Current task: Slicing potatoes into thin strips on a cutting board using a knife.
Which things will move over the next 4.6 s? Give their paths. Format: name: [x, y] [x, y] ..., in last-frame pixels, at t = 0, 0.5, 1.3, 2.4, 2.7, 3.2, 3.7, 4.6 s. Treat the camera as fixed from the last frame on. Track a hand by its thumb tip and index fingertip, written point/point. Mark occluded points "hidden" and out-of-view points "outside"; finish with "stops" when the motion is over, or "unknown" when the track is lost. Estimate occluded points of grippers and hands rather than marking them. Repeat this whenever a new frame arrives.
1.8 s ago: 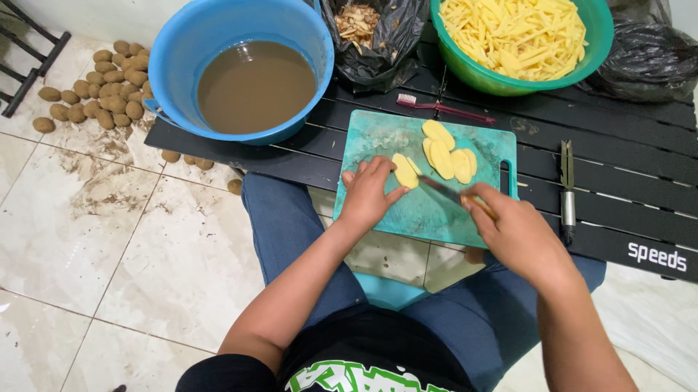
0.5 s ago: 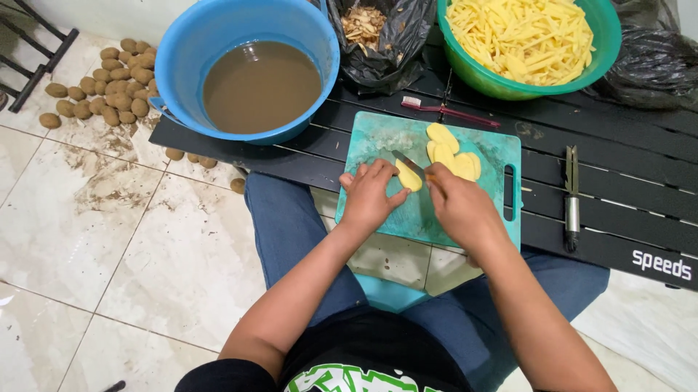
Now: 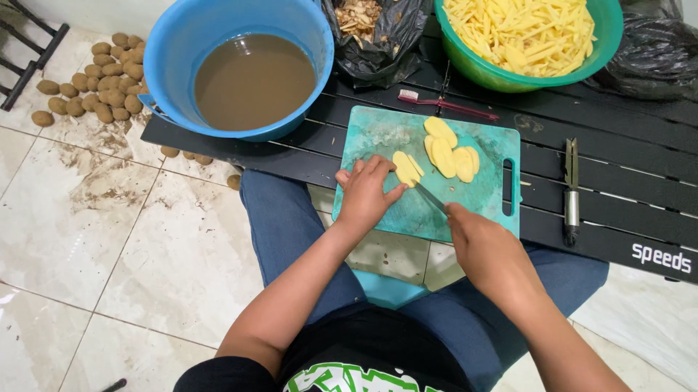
orange-handled knife: [445, 209] [426, 178] [453, 212] [454, 215] [470, 190] [461, 189] [446, 198] [485, 197]
yellow potato slice: [407, 168] [408, 170] [407, 168] [407, 168] [407, 168] [406, 167] [394, 178] [393, 182]
left hand: [403, 188]/[394, 171] [398, 183]/[395, 174] [398, 183]/[392, 177] [398, 184]/[387, 176] [398, 180]/[394, 174] [397, 179]/[394, 176] [388, 170]/[384, 158] [398, 189]/[398, 184]
right hand: [454, 227]/[445, 212] [431, 189]/[425, 181] [465, 226]/[459, 213] [468, 234]/[457, 217] [484, 193]/[477, 192] [473, 190]/[466, 183] [461, 201]/[452, 192] [502, 205]/[495, 193]

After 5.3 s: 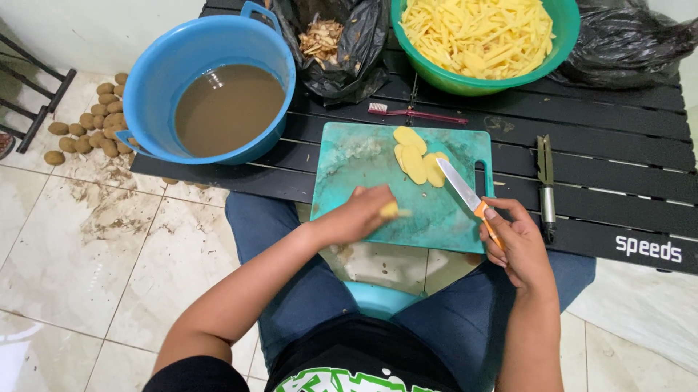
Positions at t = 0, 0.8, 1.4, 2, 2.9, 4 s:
orange-handled knife: [472, 201] [468, 177] stops
yellow potato slice: [390, 209] [456, 28] [467, 23] hidden hidden hidden
left hand: [392, 217]/[391, 215] [468, 15]/[472, 21] [487, 20]/[455, 17] [490, 61]/[510, 7] [489, 37]/outside [476, 85]/[486, 65]
right hand: [488, 211]/[483, 199] [477, 192]/[474, 179] [478, 194]/[475, 179] stops

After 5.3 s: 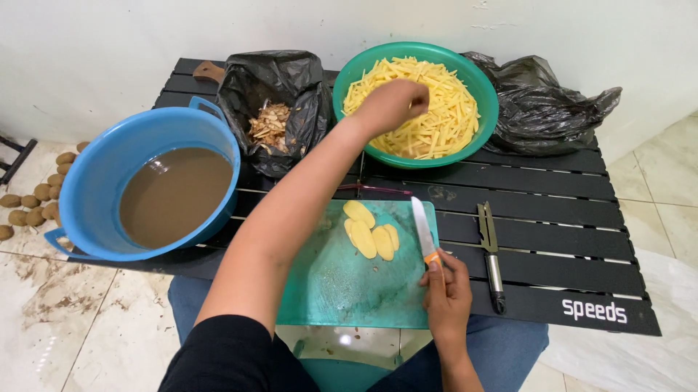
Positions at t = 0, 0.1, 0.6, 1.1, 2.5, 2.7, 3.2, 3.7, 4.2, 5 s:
orange-handled knife: [429, 249] [432, 249] [428, 251] [429, 249] [426, 252] [423, 255] [355, 261] [348, 271] [371, 309] [341, 273]
yellow potato slice: [363, 240] [363, 240] [363, 240] [363, 240] [326, 274] [328, 271] [332, 260] stops
left hand: [426, 107]/[425, 113] [433, 77]/[431, 84] [411, 120]/[415, 97] [405, 139]/[406, 124] [317, 285]/[311, 251] [330, 294]/[325, 259] [334, 282]/[326, 255] [335, 281]/[324, 253] stops
right hand: [436, 267]/[437, 251] [437, 267]/[440, 252] [434, 269]/[435, 254] [433, 267]/[437, 252] [431, 269]/[434, 256] [428, 271]/[431, 258] [355, 271]/[353, 259] [352, 282]/[350, 271] [376, 328]/[374, 305] [345, 286]/[345, 274]

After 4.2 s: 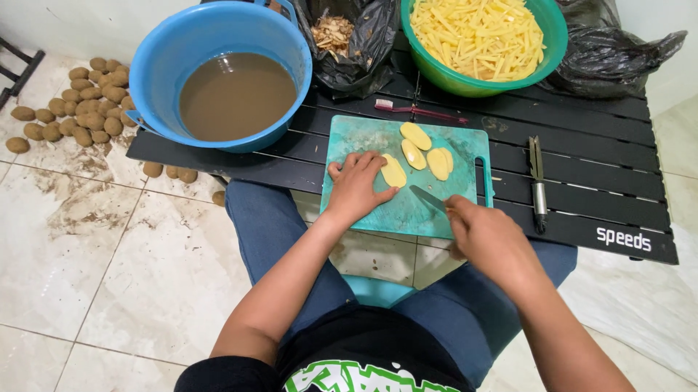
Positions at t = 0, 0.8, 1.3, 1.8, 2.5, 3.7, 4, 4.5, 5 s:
orange-handled knife: [445, 207] [414, 176] [433, 203] [444, 204] [410, 169] [429, 185] [408, 172] [433, 209] [414, 180]
right hand: [452, 221]/[444, 205] [420, 185]/[414, 179] [441, 217]/[432, 204] [455, 217]/[451, 203] [418, 181]/[412, 177] [439, 198]/[435, 192] [413, 181]/[408, 177] [444, 225]/[434, 212] [422, 192]/[418, 183]

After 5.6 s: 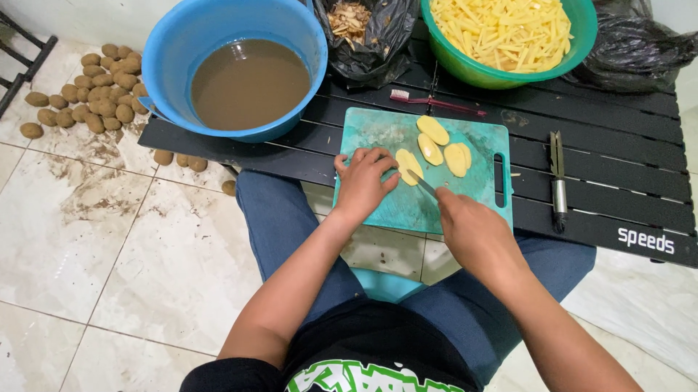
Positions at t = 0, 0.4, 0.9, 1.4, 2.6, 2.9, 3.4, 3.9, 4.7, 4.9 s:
orange-handled knife: [436, 195] [446, 198] [422, 182] [451, 218] [447, 182] [448, 181] [478, 168] [485, 171] [497, 168] [499, 167]
yellow potato slice: [409, 167] [407, 167] [409, 167] [409, 167] [401, 174] [400, 172] [399, 148] [402, 146] [460, 70] [503, 41]
left hand: [396, 177]/[394, 172] [396, 177]/[393, 175] [397, 176]/[392, 175] [398, 175]/[392, 174] [394, 161]/[387, 148] [405, 192]/[393, 159] [412, 163]/[410, 149] [409, 145]/[420, 141] [464, 78]/[470, 66] [509, 47]/[505, 47]
right hand: [447, 210]/[437, 200] [455, 211]/[450, 204] [428, 197]/[423, 192] [461, 233]/[456, 218] [461, 183]/[452, 175] [464, 183]/[453, 175] [493, 176]/[488, 165] [499, 180]/[496, 168] [510, 181]/[507, 167] [510, 182]/[506, 170]

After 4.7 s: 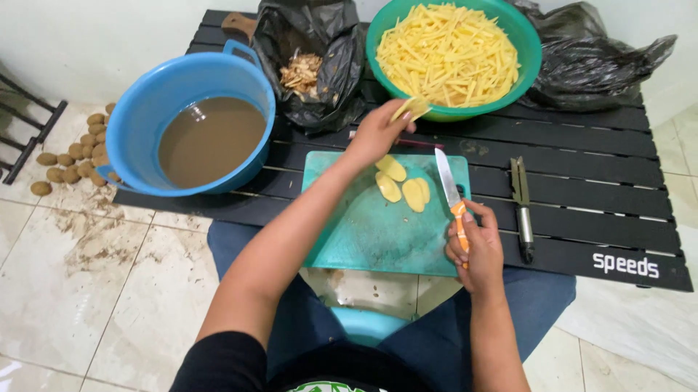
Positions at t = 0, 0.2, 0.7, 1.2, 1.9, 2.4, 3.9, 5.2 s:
orange-handled knife: [455, 203] [456, 201] [457, 199] [458, 200] [459, 200] [457, 201] [386, 232] [381, 234]
yellow potato slice: [412, 108] [452, 77] [450, 75] hidden hidden hidden hidden hidden
yellow potato slice: [392, 168] [392, 168] [392, 168] [392, 168] [392, 168] [392, 168] [319, 168] [352, 215]
left hand: [413, 117]/[418, 106] [455, 84]/[452, 84] [453, 86]/[451, 71] [445, 107]/[446, 97] [463, 60]/[462, 65] [448, 102]/[440, 104] [321, 172]/[322, 161] [356, 232]/[351, 218]
right hand: [467, 215]/[465, 200] [468, 216]/[464, 204] [471, 213]/[462, 200] [472, 214]/[463, 199] [472, 214]/[465, 201] [470, 214]/[462, 201] [391, 248]/[389, 233] [385, 258]/[382, 239]

